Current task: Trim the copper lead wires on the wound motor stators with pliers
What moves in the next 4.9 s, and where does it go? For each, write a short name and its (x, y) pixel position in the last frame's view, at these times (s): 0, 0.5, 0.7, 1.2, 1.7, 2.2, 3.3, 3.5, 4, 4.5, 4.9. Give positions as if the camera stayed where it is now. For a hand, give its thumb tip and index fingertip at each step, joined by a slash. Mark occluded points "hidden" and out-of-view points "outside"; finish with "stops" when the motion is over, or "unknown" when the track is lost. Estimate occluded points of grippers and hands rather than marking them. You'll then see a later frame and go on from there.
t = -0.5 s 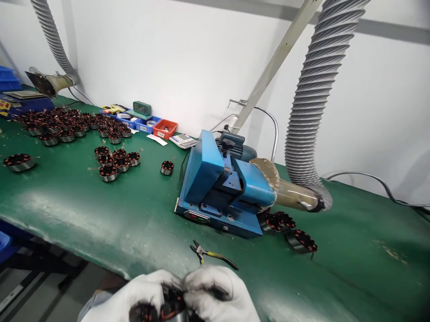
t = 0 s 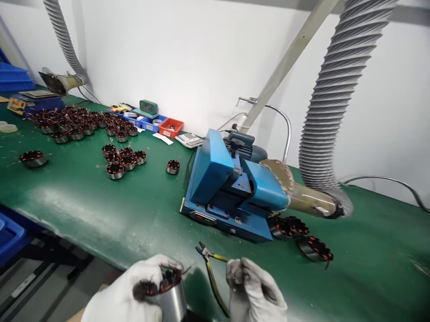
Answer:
copper-wound motor stator: (161, 292) (152, 249) (164, 259) (161, 268) (165, 259) (163, 262) (162, 265) (162, 266) (162, 265) (161, 258) (162, 261)
left hand: (170, 298)/(175, 283) (158, 280)/(165, 238) (165, 274)/(177, 236) (166, 290)/(178, 236) (172, 261)/(176, 254) (169, 264)/(171, 267) (169, 268)/(170, 271) (168, 269)/(169, 270) (169, 267)/(170, 270) (171, 258)/(175, 250) (168, 265)/(171, 261)
right hand: (244, 270)/(246, 264) (177, 260)/(174, 246) (167, 255)/(164, 242) (166, 262)/(160, 255) (195, 255)/(192, 252) (182, 268)/(176, 255) (181, 273)/(179, 271) (177, 262)/(178, 283) (178, 267)/(173, 276) (191, 272)/(191, 278) (178, 272)/(177, 255)

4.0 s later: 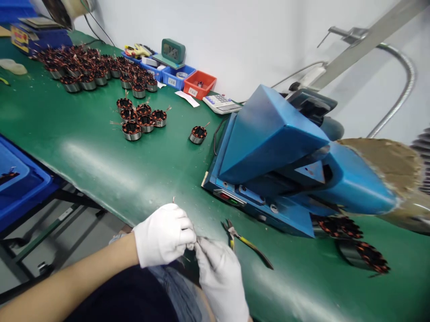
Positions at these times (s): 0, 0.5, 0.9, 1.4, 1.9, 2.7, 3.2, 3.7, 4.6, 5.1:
left hand: (186, 241)/(187, 244) (190, 234)/(194, 228) (185, 238)/(189, 235) (189, 240)/(189, 244) (185, 239)/(188, 246) (183, 242)/(187, 243) (183, 242)/(187, 245) (184, 243)/(187, 246) (185, 244)/(187, 246) (183, 238)/(192, 226)
right hand: (197, 243)/(189, 249) (211, 252)/(209, 255) (195, 245)/(193, 228) (194, 244)/(190, 232) (206, 243)/(203, 256) (193, 251)/(191, 247) (194, 251)/(190, 249) (194, 250)/(192, 253) (196, 247)/(189, 248) (222, 254)/(218, 273)

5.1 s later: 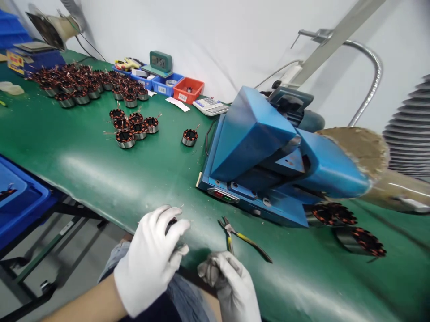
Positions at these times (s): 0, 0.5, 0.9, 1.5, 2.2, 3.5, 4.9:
left hand: (180, 238)/(188, 226) (180, 239)/(183, 241) (182, 238)/(185, 240) (181, 249)/(189, 235) (174, 242)/(189, 226) (174, 242)/(180, 242) (178, 242)/(181, 241)
right hand: (218, 250)/(216, 270) (186, 242)/(185, 240) (191, 250)/(189, 234) (195, 256)/(193, 247) (208, 237)/(208, 237) (188, 244)/(192, 264) (187, 238)/(187, 259)

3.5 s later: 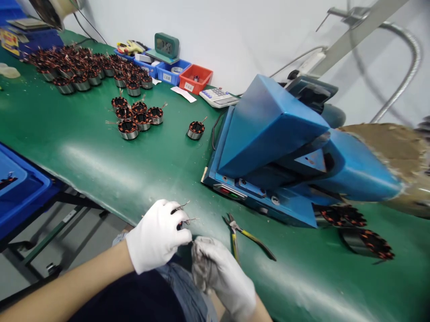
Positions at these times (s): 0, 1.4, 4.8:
copper-wound motor stator: (176, 225) (176, 224) (178, 238)
left hand: (178, 237)/(183, 237) (182, 238)/(185, 237) (194, 239)/(199, 232)

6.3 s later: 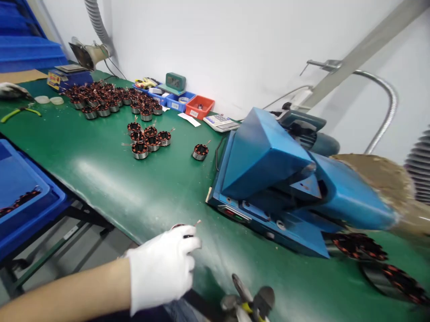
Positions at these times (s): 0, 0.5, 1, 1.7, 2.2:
copper-wound motor stator: (180, 241) (187, 242) (187, 248) (185, 249) (179, 246)
yellow-handled cutting pliers: hidden (224, 269) (215, 272) (242, 265) (247, 273)
left hand: (185, 267)/(183, 279) (202, 238)/(197, 240) (197, 247)/(199, 252) (199, 247)/(200, 253) (181, 259)/(179, 246)

